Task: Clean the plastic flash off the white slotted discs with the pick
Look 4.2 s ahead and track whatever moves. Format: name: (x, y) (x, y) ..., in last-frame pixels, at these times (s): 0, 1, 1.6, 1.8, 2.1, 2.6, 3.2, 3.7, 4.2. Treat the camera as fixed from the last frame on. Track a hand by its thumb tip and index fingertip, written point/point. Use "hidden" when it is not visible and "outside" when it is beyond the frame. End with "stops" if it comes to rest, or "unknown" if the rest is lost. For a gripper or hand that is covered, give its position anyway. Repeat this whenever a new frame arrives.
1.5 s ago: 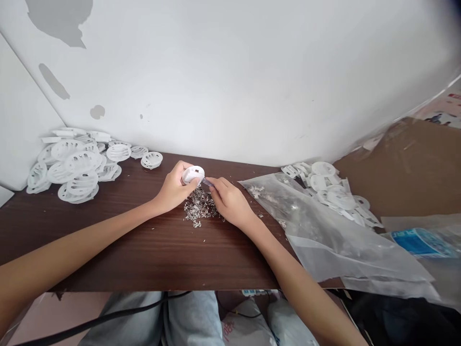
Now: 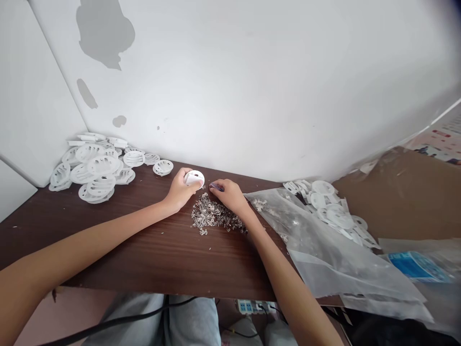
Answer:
white slotted plastic disc: (194, 179) (214, 192) (218, 195) (218, 196) (218, 197) (219, 197) (220, 196) (216, 200) (216, 204)
purple-handled pick: (217, 186) (231, 183) (232, 184) (228, 185) (227, 185) (230, 184) (228, 185) (225, 187) (225, 188)
left hand: (203, 183)/(195, 175) (208, 194)/(217, 193) (208, 198)/(219, 200) (208, 199)/(220, 201) (210, 200)/(221, 203) (209, 199)/(220, 201) (209, 199)/(220, 201) (208, 200)/(216, 193) (211, 202)/(218, 201)
right hand: (212, 188)/(211, 190) (217, 186)/(218, 186) (218, 190)/(219, 190) (217, 192)/(217, 192) (217, 192)/(217, 191) (218, 190)/(219, 189) (219, 189)/(220, 192) (216, 194)/(223, 199) (216, 197)/(222, 200)

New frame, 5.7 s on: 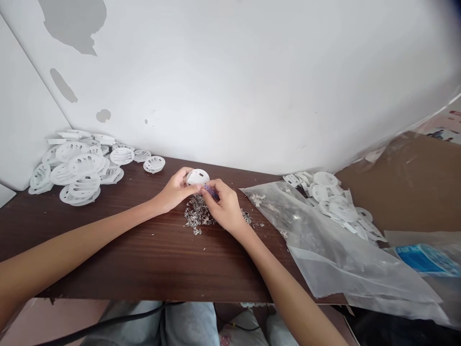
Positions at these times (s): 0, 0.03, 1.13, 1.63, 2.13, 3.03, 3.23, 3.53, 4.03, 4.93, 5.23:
white slotted plastic disc: (198, 179) (198, 179) (196, 175) (197, 177) (198, 180) (194, 179) (195, 181) (166, 155) (151, 164) (149, 158) (147, 157)
purple-handled pick: (210, 189) (209, 189) (211, 190) (213, 192) (222, 190) (233, 187) (247, 181) (257, 174) (264, 163) hidden hidden
left hand: (203, 186)/(198, 176) (203, 187)/(198, 176) (201, 183)/(196, 170) (203, 184)/(198, 172) (203, 187)/(200, 178) (199, 186)/(198, 177) (188, 187)/(199, 183) (160, 167)/(172, 158) (148, 168)/(154, 164) (156, 162)/(150, 153) (156, 163)/(152, 151)
right hand: (204, 190)/(204, 192) (204, 190)/(204, 192) (203, 191)/(202, 191) (204, 192)/(202, 193) (208, 193)/(204, 197) (217, 182)/(218, 183) (225, 178)/(226, 179) (229, 176)/(229, 177) (233, 176)/(232, 178) (308, 189)/(319, 189) (312, 188)/(315, 189)

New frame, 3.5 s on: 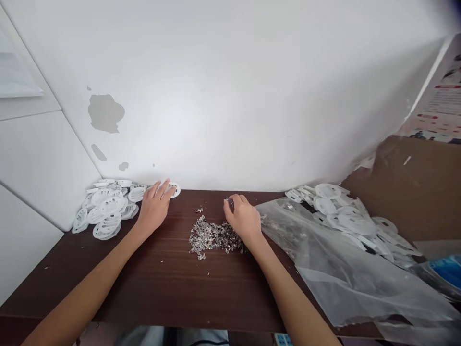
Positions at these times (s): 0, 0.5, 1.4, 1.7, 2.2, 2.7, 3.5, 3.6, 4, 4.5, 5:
white slotted plastic disc: (173, 190) (162, 199) (160, 195) stops
purple-handled pick: (230, 204) (236, 195) hidden hidden (241, 178) (246, 231) (275, 234) stops
white slotted plastic disc: hidden hidden hidden (316, 199) (226, 200) (188, 231) (184, 238) (186, 241) (192, 240) (201, 243) (192, 238)
left hand: (168, 201)/(177, 192) (159, 202)/(165, 199) (166, 197)/(161, 190) (165, 198)/(162, 188) (189, 216)/(189, 196) (189, 228)/(192, 227) (186, 238)/(186, 234) (186, 241)/(188, 237) (197, 245)/(195, 232) (206, 256)/(205, 227) (201, 250)/(193, 227)
right hand: (227, 202)/(228, 203) (232, 202)/(233, 203) (313, 207)/(325, 205) (315, 205)/(321, 205) (238, 199)/(237, 208) (248, 244)/(244, 239) (236, 246)/(234, 240) (236, 246)/(233, 241) (236, 242)/(231, 240) (220, 236)/(217, 238) (214, 240)/(211, 244)

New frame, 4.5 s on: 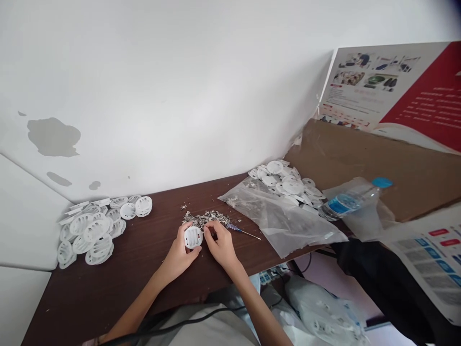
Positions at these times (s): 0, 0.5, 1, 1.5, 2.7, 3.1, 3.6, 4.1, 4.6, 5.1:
purple-handled pick: (239, 230) (239, 230) (239, 230) (239, 230) (239, 230) (239, 230) (239, 230) (239, 230) (227, 228) (173, 231)
white slotted plastic disc: (193, 237) (185, 236) (193, 240) (191, 238) (192, 242) (189, 240) (177, 181) (176, 186) (170, 210) (164, 216)
left hand: (199, 246)/(193, 223) (195, 244)/(184, 227) (198, 246)/(190, 229) (197, 246)/(189, 224) (196, 247)/(197, 225) (192, 245)/(196, 227) (178, 183)/(179, 164) (180, 188)/(174, 176) (171, 209)/(170, 201) (157, 211)/(171, 208)
right hand: (207, 227)/(205, 229) (203, 232)/(201, 236) (204, 230)/(202, 233) (204, 232)/(203, 233) (197, 240)/(198, 242) (194, 240)/(195, 235) (181, 174)/(183, 176) (221, 202)/(219, 198) (237, 227)/(235, 227) (195, 219)/(195, 218)

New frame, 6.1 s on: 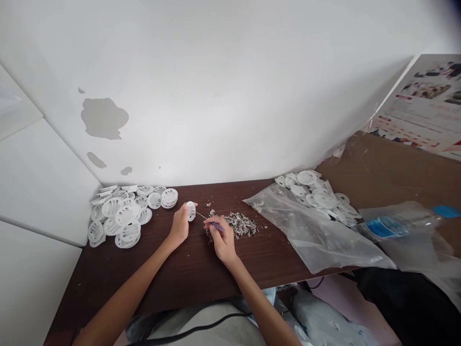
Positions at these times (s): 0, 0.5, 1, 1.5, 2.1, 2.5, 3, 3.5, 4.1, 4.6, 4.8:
purple-handled pick: (211, 223) (204, 229) (204, 228) (204, 227) (205, 226) (205, 226) (204, 227) (203, 227) (199, 232) (200, 230) (204, 225)
right hand: (212, 225)/(206, 223) (208, 230)/(203, 230) (207, 229)/(202, 231) (207, 229)/(202, 231) (208, 228)/(203, 231) (209, 228)/(204, 230) (207, 230)/(202, 229) (206, 231)/(202, 229) (204, 236)/(200, 238) (204, 233)/(200, 233) (207, 226)/(203, 227)

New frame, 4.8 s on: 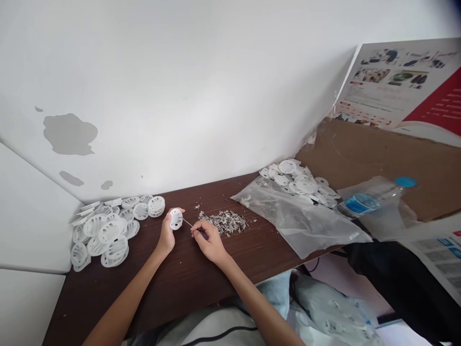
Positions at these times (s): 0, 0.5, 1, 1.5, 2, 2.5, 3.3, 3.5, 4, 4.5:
white slotted plastic disc: (176, 218) (176, 219) (176, 219) (177, 218) (178, 220) (179, 221) (187, 209) stops
left hand: (169, 212)/(183, 213) (169, 212)/(182, 213) (169, 212)/(182, 212) (169, 213)/(182, 212) (172, 214)/(183, 213) (174, 214)/(184, 214) (180, 214)/(183, 209) (184, 216)/(185, 211) stops
right hand: (196, 231)/(192, 232) (196, 231)/(192, 233) (196, 231)/(192, 233) (197, 230)/(192, 233) (197, 231)/(192, 235) (196, 231)/(193, 234) (190, 207)/(188, 211) (192, 208)/(191, 212) (192, 209)/(190, 213) (192, 212)/(195, 216)

